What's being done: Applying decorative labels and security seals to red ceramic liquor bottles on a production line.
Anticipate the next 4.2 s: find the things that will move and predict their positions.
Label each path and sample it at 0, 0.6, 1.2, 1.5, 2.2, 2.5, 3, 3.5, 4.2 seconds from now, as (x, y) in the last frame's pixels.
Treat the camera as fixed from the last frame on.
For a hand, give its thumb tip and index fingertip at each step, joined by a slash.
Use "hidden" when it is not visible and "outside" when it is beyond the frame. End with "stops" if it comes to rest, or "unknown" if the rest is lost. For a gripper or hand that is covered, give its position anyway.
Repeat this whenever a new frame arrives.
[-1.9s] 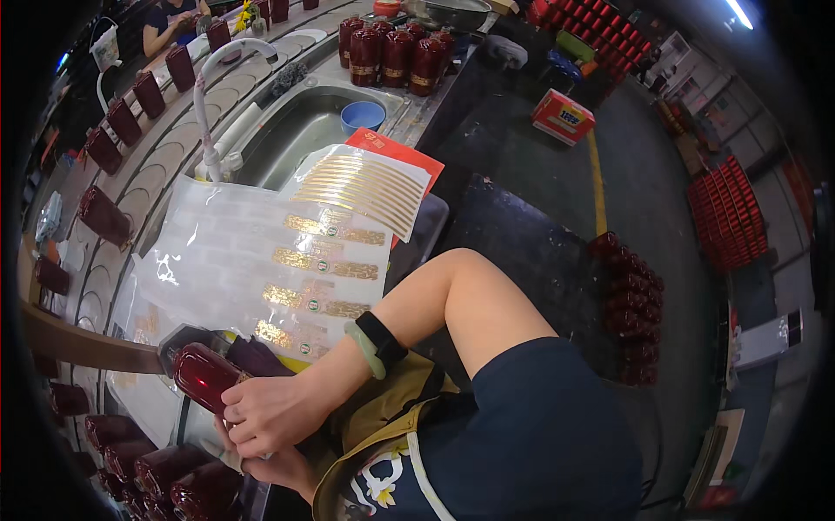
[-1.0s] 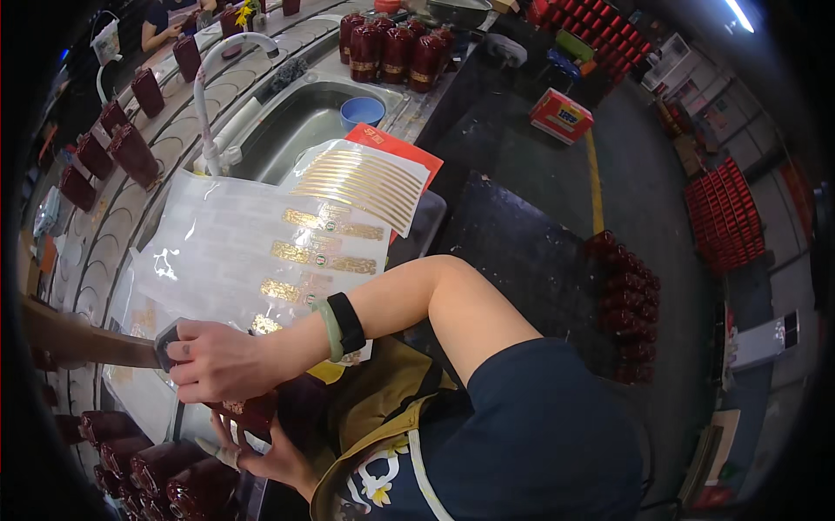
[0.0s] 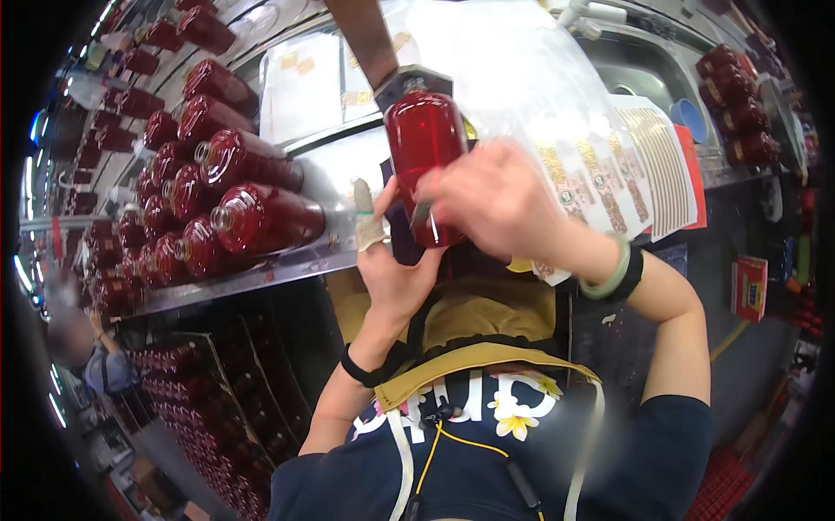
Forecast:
dark flat scraper card: (421, 212) (502, 97) (426, 219) (417, 193) (405, 235) (420, 92) (456, 206) (460, 196) (540, 160)
left hand: (440, 234)/(392, 184) (449, 236)/(444, 176) (441, 227)/(402, 177) (447, 228)/(394, 174) (437, 237)/(394, 176) (432, 235)/(399, 175) (440, 230)/(398, 176) (435, 232)/(399, 188) (448, 225)/(471, 204)
right hand: (451, 209)/(434, 199) (494, 101)/(497, 79) (454, 223)/(438, 201) (439, 193)/(424, 178) (435, 224)/(416, 216) (445, 94)/(432, 84) (482, 236)/(449, 226) (486, 220)/(463, 205) (545, 154)/(554, 137)

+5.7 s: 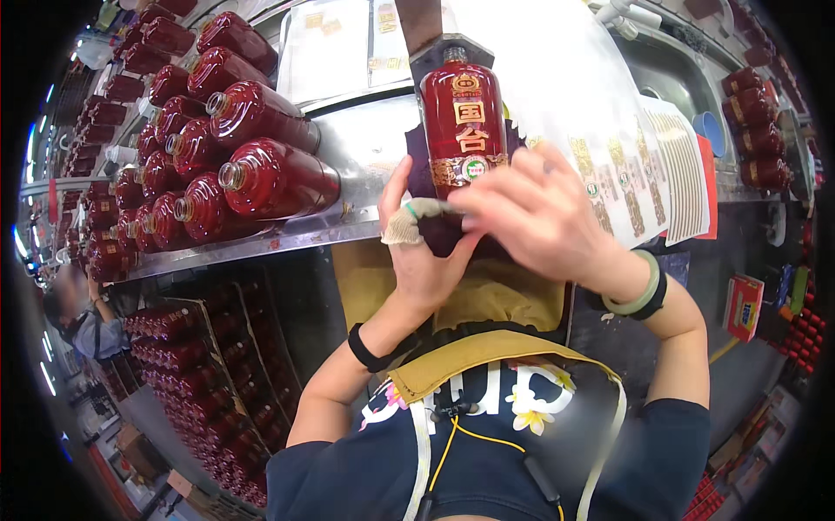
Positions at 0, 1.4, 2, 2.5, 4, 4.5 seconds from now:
dark flat scraper card: (451, 210) (501, 121) (486, 185) (483, 135) (503, 122) (459, 232)
left hand: (475, 225)/(440, 183) (479, 208)/(459, 144) (455, 216)/(425, 152) (475, 212)/(444, 142) (467, 210)/(426, 140) (474, 228)/(434, 149)
right hand: (487, 204)/(470, 186) (528, 131)/(521, 117) (500, 197)/(499, 175) (508, 163)/(497, 151) (525, 139)/(522, 126) (486, 221)/(479, 214)

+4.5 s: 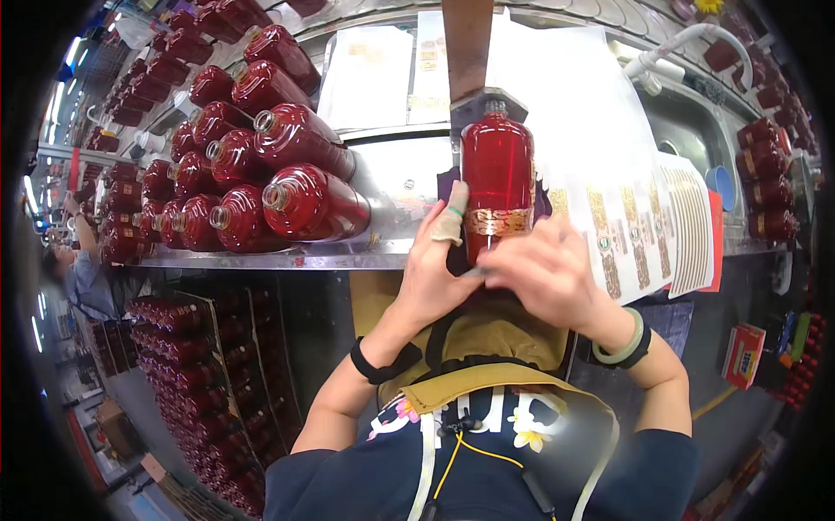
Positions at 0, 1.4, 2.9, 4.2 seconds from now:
left hand: (492, 269)/(463, 191) (411, 140)/(384, 137) (413, 194)/(406, 152) (412, 208)/(398, 170)
right hand: (504, 265)/(500, 258) (558, 230)/(565, 204) (454, 386)/(463, 362) (476, 279)/(453, 256)

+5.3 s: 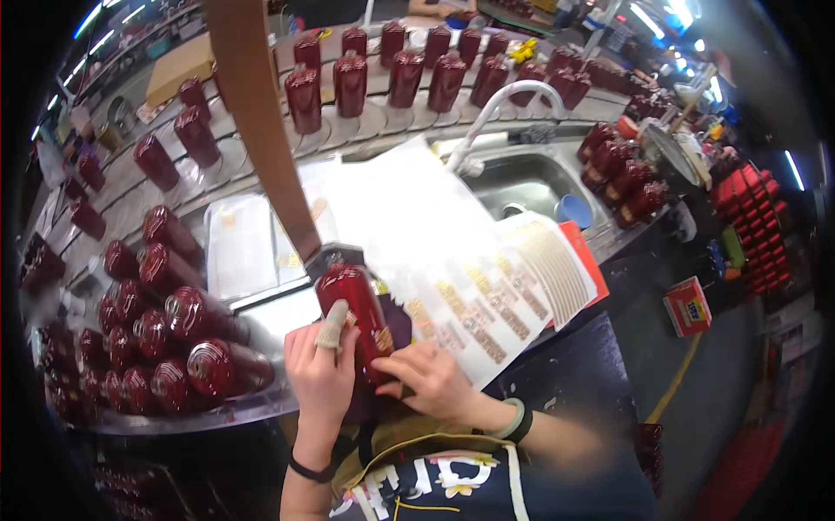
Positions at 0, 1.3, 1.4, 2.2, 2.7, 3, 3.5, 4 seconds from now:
left hand: (350, 332)/(341, 314) (350, 314)/(338, 289) (350, 314)/(339, 290) (347, 308)/(337, 286) (329, 300)/(324, 279) (339, 305)/(322, 276) (333, 300)/(326, 277) (341, 310)/(326, 282)
right hand: (387, 383)/(379, 362) (361, 306)/(377, 270) (360, 307)/(376, 271) (359, 309)/(372, 269) (355, 297)/(366, 265) (347, 298)/(363, 265) (359, 292)/(363, 266) (368, 298)/(370, 270)

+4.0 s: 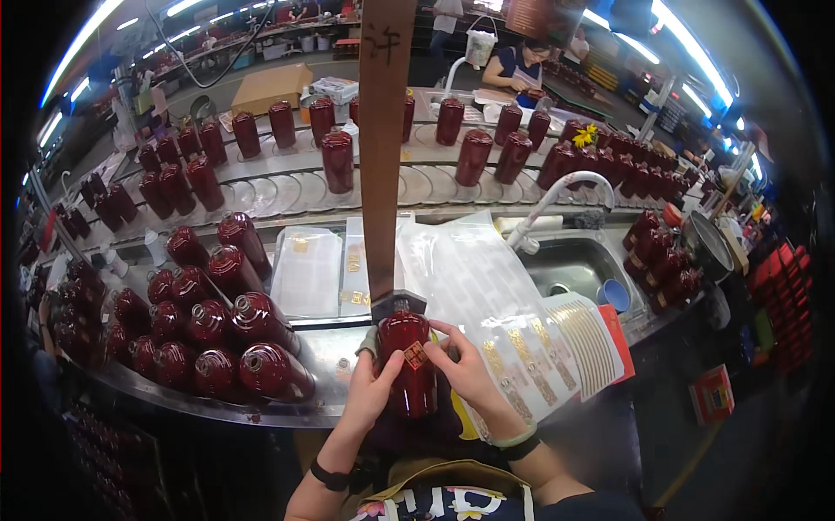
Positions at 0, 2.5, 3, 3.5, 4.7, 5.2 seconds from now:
left hand: (400, 354)/(387, 328) (387, 363)/(367, 343) (385, 367)/(368, 348) (360, 346)/(350, 326) (400, 340)/(390, 325) (399, 338)/(388, 325)

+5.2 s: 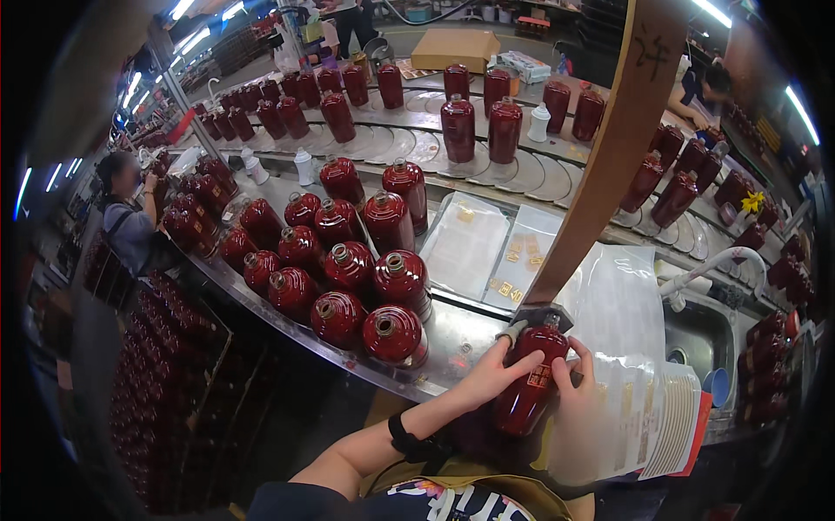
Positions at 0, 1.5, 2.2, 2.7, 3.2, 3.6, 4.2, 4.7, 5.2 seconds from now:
dark flat scraper card: hidden (567, 379) (571, 378) (574, 378) (538, 412) (532, 411) (534, 411) (567, 386) (535, 411)
left hand: (535, 354)/(527, 333) (528, 358)/(517, 322) (528, 354)/(518, 321) (526, 357)/(517, 323) (527, 368)/(516, 322) (527, 370)/(516, 322) (528, 366)/(519, 321) (525, 348)/(521, 318) (532, 362)/(521, 318)
right hand: (549, 362)/(566, 341) (540, 365)/(560, 342) (544, 364)/(561, 339) (558, 366)/(571, 341) (545, 398)/(547, 384) (538, 396)/(541, 385) (539, 395)/(543, 382) (576, 376)/(569, 361) (543, 403)/(545, 383)

